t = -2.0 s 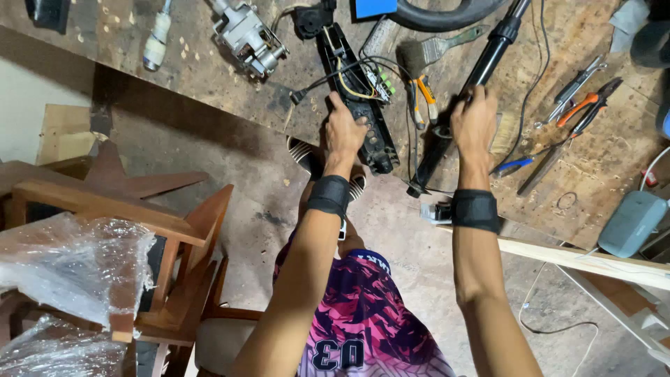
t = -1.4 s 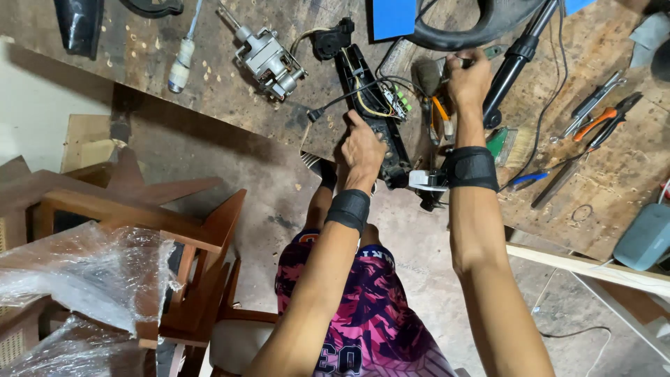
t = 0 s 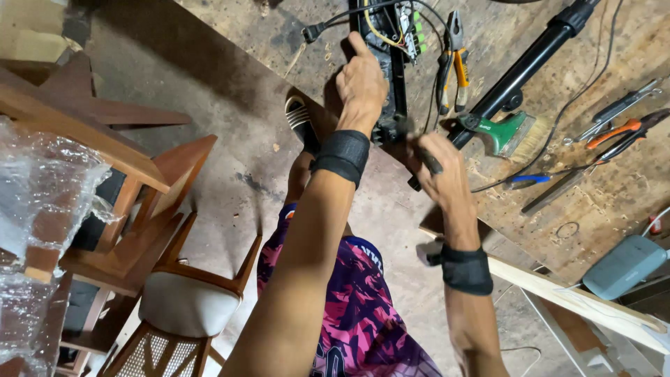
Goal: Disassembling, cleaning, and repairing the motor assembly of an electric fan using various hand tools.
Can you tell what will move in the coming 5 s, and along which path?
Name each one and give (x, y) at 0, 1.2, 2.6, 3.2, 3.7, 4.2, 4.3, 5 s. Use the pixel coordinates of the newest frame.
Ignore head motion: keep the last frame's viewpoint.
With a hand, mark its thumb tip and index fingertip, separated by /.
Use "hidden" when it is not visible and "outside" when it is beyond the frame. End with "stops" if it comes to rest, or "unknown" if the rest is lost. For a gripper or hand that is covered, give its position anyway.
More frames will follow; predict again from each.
worn grey-green paintbrush: (419, 150) (416, 141) (404, 103) (394, 106) (414, 96) (398, 113) (405, 114) (396, 91)
right hand: (413, 151)/(416, 143) (411, 144)/(412, 136) (387, 103)/(394, 100) (388, 95)/(393, 92) (403, 97)/(414, 88) (383, 106)/(393, 102) (388, 112)/(395, 107) (390, 93)/(393, 89)

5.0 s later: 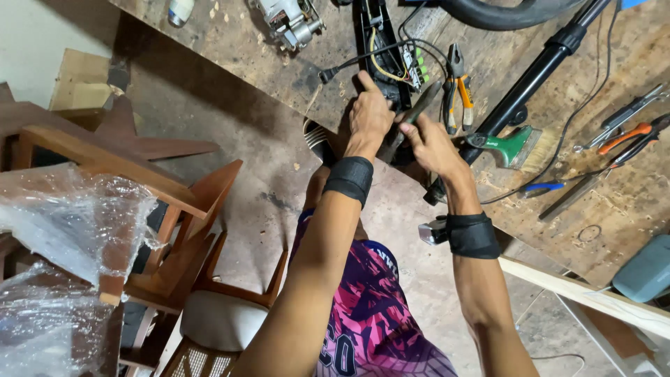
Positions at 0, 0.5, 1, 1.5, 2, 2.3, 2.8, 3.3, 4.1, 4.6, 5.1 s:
worn grey-green paintbrush: (408, 120) (411, 120) (413, 120) (411, 125) (400, 121) (410, 145) (398, 173) (400, 177) (429, 174) (442, 191) (510, 95)
right hand: (403, 124)/(405, 119) (403, 125)/(402, 115) (406, 127)/(403, 118) (409, 128)/(411, 122) (406, 128)/(403, 115) (414, 159)/(400, 145) (390, 187)/(392, 168) (394, 193)/(398, 178) (428, 177)/(434, 172) (442, 188)/(445, 187) (533, 112)/(545, 105)

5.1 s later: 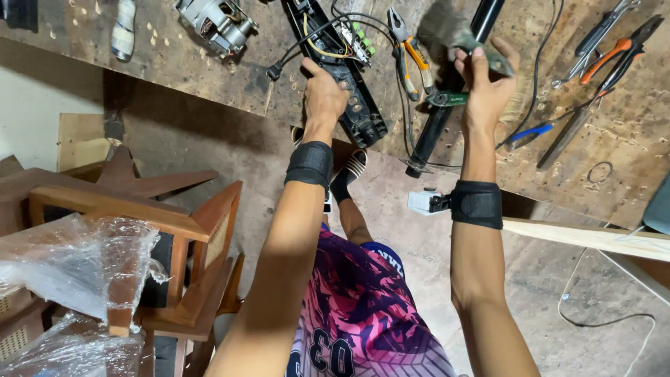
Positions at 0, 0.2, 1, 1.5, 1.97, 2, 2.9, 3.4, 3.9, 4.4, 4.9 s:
worn grey-green paintbrush: (463, 44) (467, 49) (477, 53) (444, 64) stops
wide green-handled paintbrush: (466, 101) (466, 101) (496, 104) (488, 114) (371, 114) (368, 116) (374, 101) (370, 93) (372, 88) (366, 69) (355, 84)
left hand: (346, 92)/(308, 65) (344, 90)/(303, 65) (345, 90)/(306, 66) (345, 90)/(306, 65) (344, 87)/(308, 64) (343, 87)/(310, 66) (343, 89)/(311, 66) (344, 87)/(313, 66) (344, 89)/(309, 66) (338, 81)/(303, 60) (339, 79)/(307, 62)
right hand: (483, 51)/(495, 42) (483, 93)/(520, 76) (491, 111)/(504, 90) (494, 112)/(511, 104) (379, 130)/(384, 115) (379, 131)/(384, 116) (379, 114)/(394, 107) (371, 107)/(384, 98) (377, 107)/(385, 93) (382, 94)/(381, 63) (361, 107)/(378, 87)

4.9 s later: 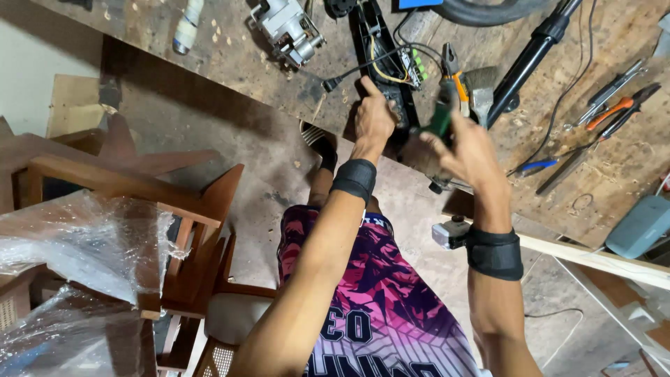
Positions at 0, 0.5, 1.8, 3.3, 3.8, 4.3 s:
wide green-handled paintbrush: (433, 128) (415, 115) (415, 153) (429, 169) (448, 173) (533, 119)
left hand: (390, 101)/(362, 80) (390, 100)/(365, 86) (398, 111)/(368, 81) (396, 107)/(371, 81) (394, 106)/(369, 83) (338, 129)/(326, 118)
right hand: (424, 141)/(442, 126) (402, 128)/(432, 99) (414, 148)/(423, 149) (443, 174)/(451, 173) (467, 192)/(478, 188) (552, 158)/(578, 149)

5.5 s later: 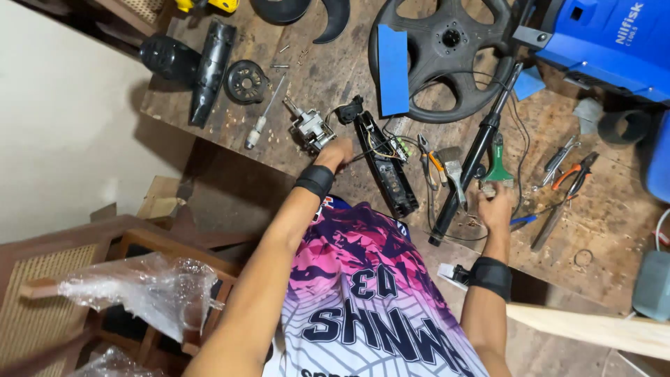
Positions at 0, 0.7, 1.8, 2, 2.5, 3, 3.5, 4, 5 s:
worn grey-green paintbrush: (453, 171) (453, 171) (453, 171) (453, 171) (466, 130) (463, 131) (380, 100) (368, 92) (349, 83)
silver metal fan motor: (312, 130) (335, 127) (344, 102) (334, 108) (324, 103) (321, 92) (321, 105) (332, 91) (325, 83)
left hand: (356, 157)/(347, 161) (332, 112)/(317, 94) (340, 85)/(328, 88) (328, 91)/(324, 101) (315, 83)/(305, 93) (308, 104)/(316, 64) (304, 79)/(303, 86) (333, 86)/(330, 82) (326, 76)/(326, 77)
right hand: (479, 191)/(491, 182) (430, 166)/(432, 159) (366, 106)/(369, 98) (411, 111)/(411, 105) (466, 152)/(475, 139) (455, 146)/(461, 146) (387, 118)/(403, 118) (371, 98)/(380, 93) (348, 91)/(345, 78)

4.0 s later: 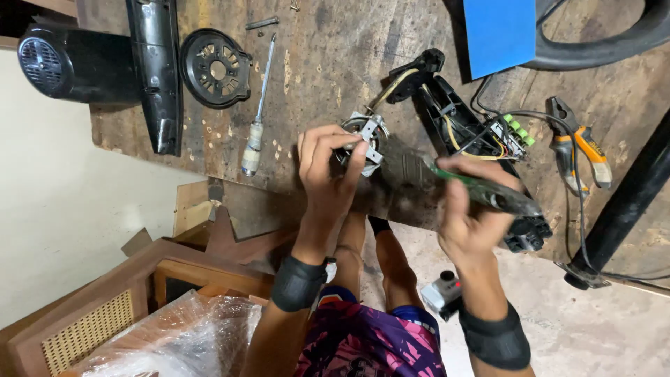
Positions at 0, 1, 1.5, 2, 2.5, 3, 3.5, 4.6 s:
worn grey-green paintbrush: (445, 176) (421, 154) (432, 159) (459, 163) (488, 193) (445, 178) (437, 180) (443, 161)
silver metal fan motor: (363, 143) (354, 129) (361, 131) (363, 136) (368, 139) (369, 137) (360, 135) (370, 143)
left hand: (364, 142)/(356, 135) (347, 122)/(347, 120) (357, 126)/(361, 123) (366, 138)/(367, 132) (364, 136)/(367, 132) (367, 145)/(373, 139) (377, 155)/(370, 114) (370, 165)/(371, 128)
right hand: (451, 179)/(471, 165) (397, 145)/(387, 123) (405, 153)/(391, 142) (410, 147)/(420, 138) (435, 171)/(450, 162) (411, 176)/(420, 167) (410, 172)/(418, 160) (414, 156)/(404, 140)

